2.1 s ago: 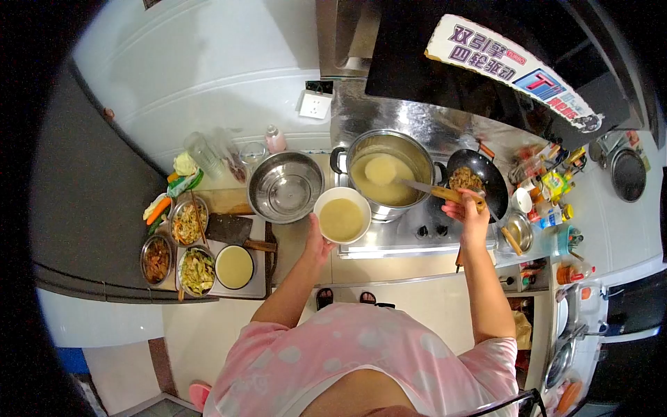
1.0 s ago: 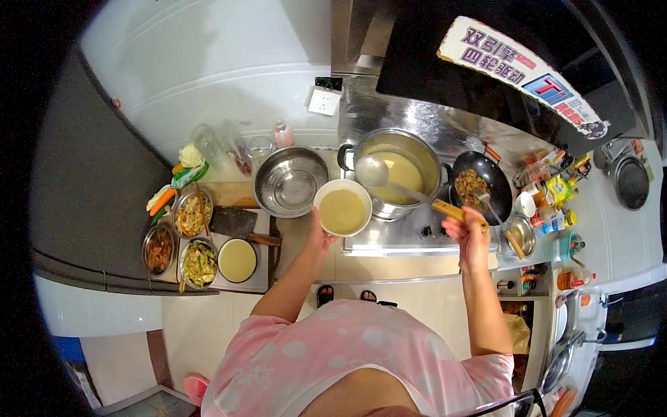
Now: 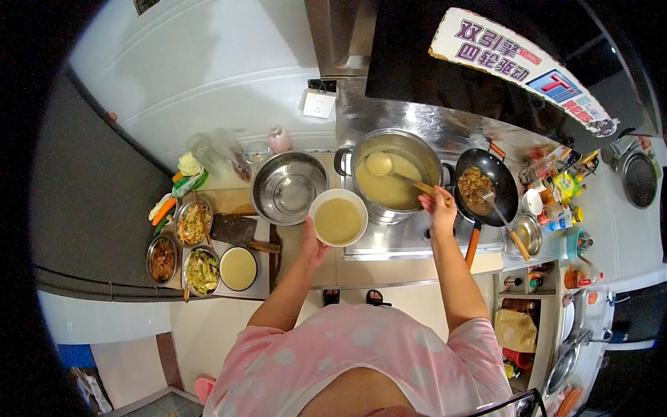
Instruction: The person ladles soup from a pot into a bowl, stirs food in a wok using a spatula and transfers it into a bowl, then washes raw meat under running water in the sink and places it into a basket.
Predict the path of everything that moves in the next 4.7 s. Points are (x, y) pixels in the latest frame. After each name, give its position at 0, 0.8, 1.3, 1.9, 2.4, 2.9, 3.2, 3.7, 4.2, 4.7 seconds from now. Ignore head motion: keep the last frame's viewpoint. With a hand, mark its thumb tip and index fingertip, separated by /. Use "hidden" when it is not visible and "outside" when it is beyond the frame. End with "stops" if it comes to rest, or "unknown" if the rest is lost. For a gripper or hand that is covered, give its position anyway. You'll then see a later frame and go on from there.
wooden-handled ladle: (412, 182) (430, 195) (396, 235) (410, 219) (422, 183) (418, 190) (422, 193) (431, 196) (401, 231) (415, 219)
right hand: (437, 190)/(436, 187) (480, 205)/(472, 201) (446, 241)/(442, 235) (467, 232)/(458, 225) (432, 200)/(434, 191) (448, 196)/(443, 193) (457, 201)/(451, 197) (479, 202)/(471, 199) (444, 241)/(440, 234) (465, 235)/(460, 227)

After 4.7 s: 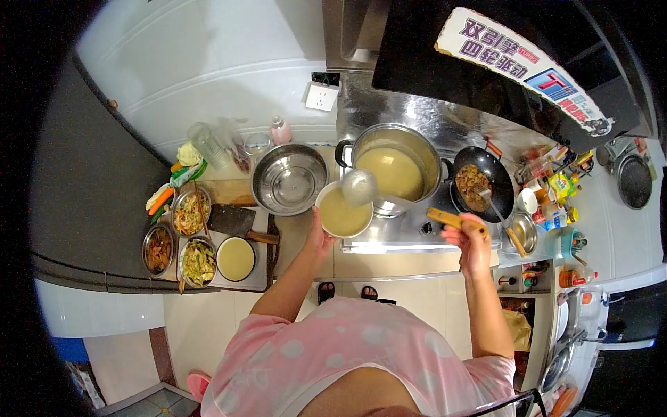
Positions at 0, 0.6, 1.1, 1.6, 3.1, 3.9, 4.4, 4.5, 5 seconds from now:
wooden-handled ladle: (416, 207) (426, 182) (425, 192) (409, 187) (400, 227) (417, 179) (408, 186) (409, 185) (429, 183)
right hand: (465, 224)/(460, 217) (434, 205)/(432, 194) (441, 188)/(438, 186) (446, 195)/(440, 192) (437, 259)/(434, 252) (432, 200)/(432, 193) (441, 193)/(437, 189) (445, 193)/(440, 190) (472, 189)/(464, 185)

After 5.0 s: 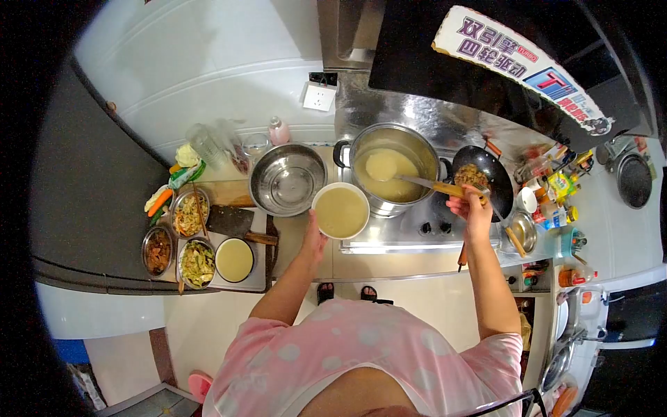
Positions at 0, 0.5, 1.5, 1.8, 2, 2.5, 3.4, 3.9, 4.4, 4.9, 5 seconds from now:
white soup bowl: (340, 211) (342, 212) (339, 211) (338, 214) (334, 218) (313, 241) (305, 249) stops
wooden-handled ladle: (427, 183) (412, 207) (422, 201) (420, 188) (410, 193) (398, 198) (394, 199) (399, 206) (397, 205) (403, 209) (406, 210)
domed steel pot lid: (288, 180) (288, 180) (288, 180) (288, 180) (288, 180) (288, 180) (288, 180) (288, 180) (284, 182) (292, 156) (317, 158)
left hand: (310, 212)/(326, 208) (311, 211)/(326, 207) (308, 213)/(322, 209) (308, 216)/(324, 210) (306, 221)/(323, 216) (291, 250)/(302, 246) (296, 258)/(284, 256) (309, 211)/(303, 201) (294, 211)/(292, 206) (297, 202)/(290, 193) (320, 199)/(315, 189)
right hand: (471, 189)/(463, 185) (466, 208)/(456, 204) (476, 222)/(470, 212) (442, 212)/(440, 204) (426, 219)/(423, 207) (415, 227)/(406, 216) (406, 226)/(401, 206) (409, 236)/(408, 213) (426, 231)/(427, 212) (417, 221)/(417, 201) (425, 221)/(424, 203)

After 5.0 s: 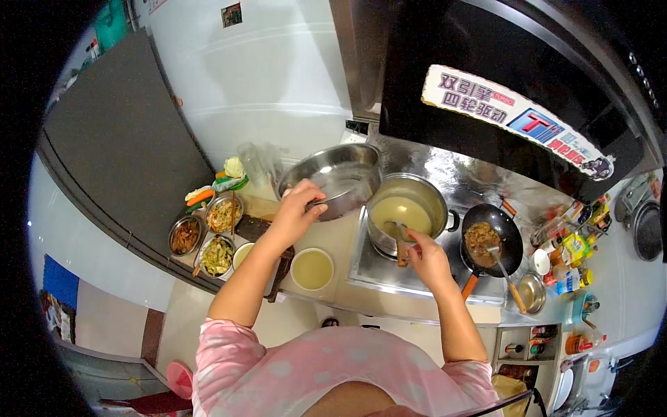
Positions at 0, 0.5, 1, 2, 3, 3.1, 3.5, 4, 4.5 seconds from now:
domed steel pot lid: (330, 180) (406, 179) (407, 195) (407, 202) (412, 204) stops
wooden-handled slotted spatula: (507, 276) (507, 276) (507, 276) (507, 276) (528, 272) (532, 274) (514, 258) (537, 276) (537, 246)
left hand: (323, 207)/(321, 198) (393, 181)/(392, 176) (375, 185)/(369, 177) (367, 229)/(370, 225) (470, 297)/(462, 286) (466, 297)/(459, 287) (465, 296)/(458, 286) (467, 297)/(460, 287) (472, 294)/(464, 287)
right hand: (411, 248)/(412, 232) (438, 235)/(448, 211) (434, 185)/(440, 171) (432, 195)/(440, 181) (543, 287)/(538, 282) (550, 288)/(544, 283) (527, 274)/(524, 268) (554, 284)/(549, 281) (547, 247)/(551, 255)

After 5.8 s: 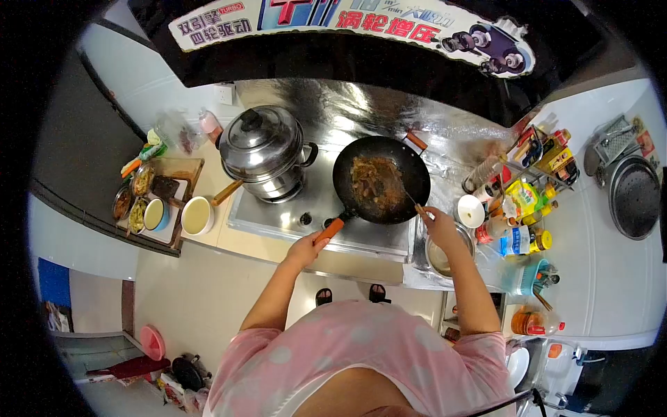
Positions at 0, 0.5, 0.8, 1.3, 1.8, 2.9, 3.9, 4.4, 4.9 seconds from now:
wooden-handled slotted spatula: (413, 201) (427, 219) (429, 185) (410, 175) (388, 195) (388, 217) stops
right hand: (424, 216)/(422, 208) (452, 232)/(443, 225) (442, 190)/(449, 193) (423, 176)/(433, 187) (413, 211)/(403, 200) (409, 244)/(404, 234) (397, 243)/(397, 235) stops

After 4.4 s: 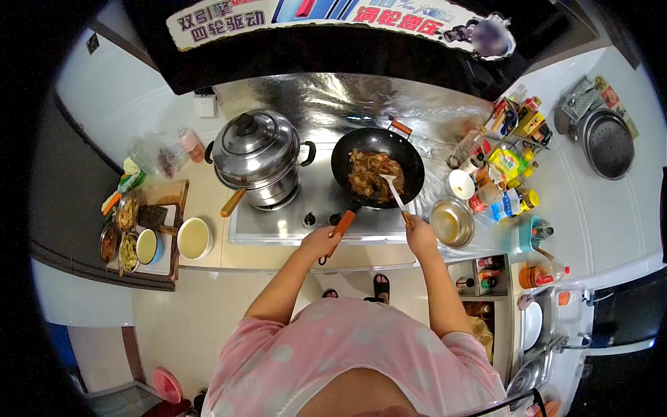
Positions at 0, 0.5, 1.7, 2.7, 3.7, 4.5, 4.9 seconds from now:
mauve dishcloth: (525, 301) (525, 301) (525, 301) (525, 301) (525, 297) (482, 269) (428, 266)
left hand: (341, 236)/(337, 232) (340, 235)/(336, 232) (326, 212)/(335, 209) (438, 255)/(444, 246) (502, 285)/(505, 278) (475, 258)/(476, 262) (406, 254)/(408, 254)
right hand: (408, 225)/(409, 216) (408, 224)/(409, 216) (405, 225)/(404, 215) (466, 270)/(474, 263) (518, 300)/(522, 299) (486, 272)/(481, 267) (441, 271)/(439, 264)

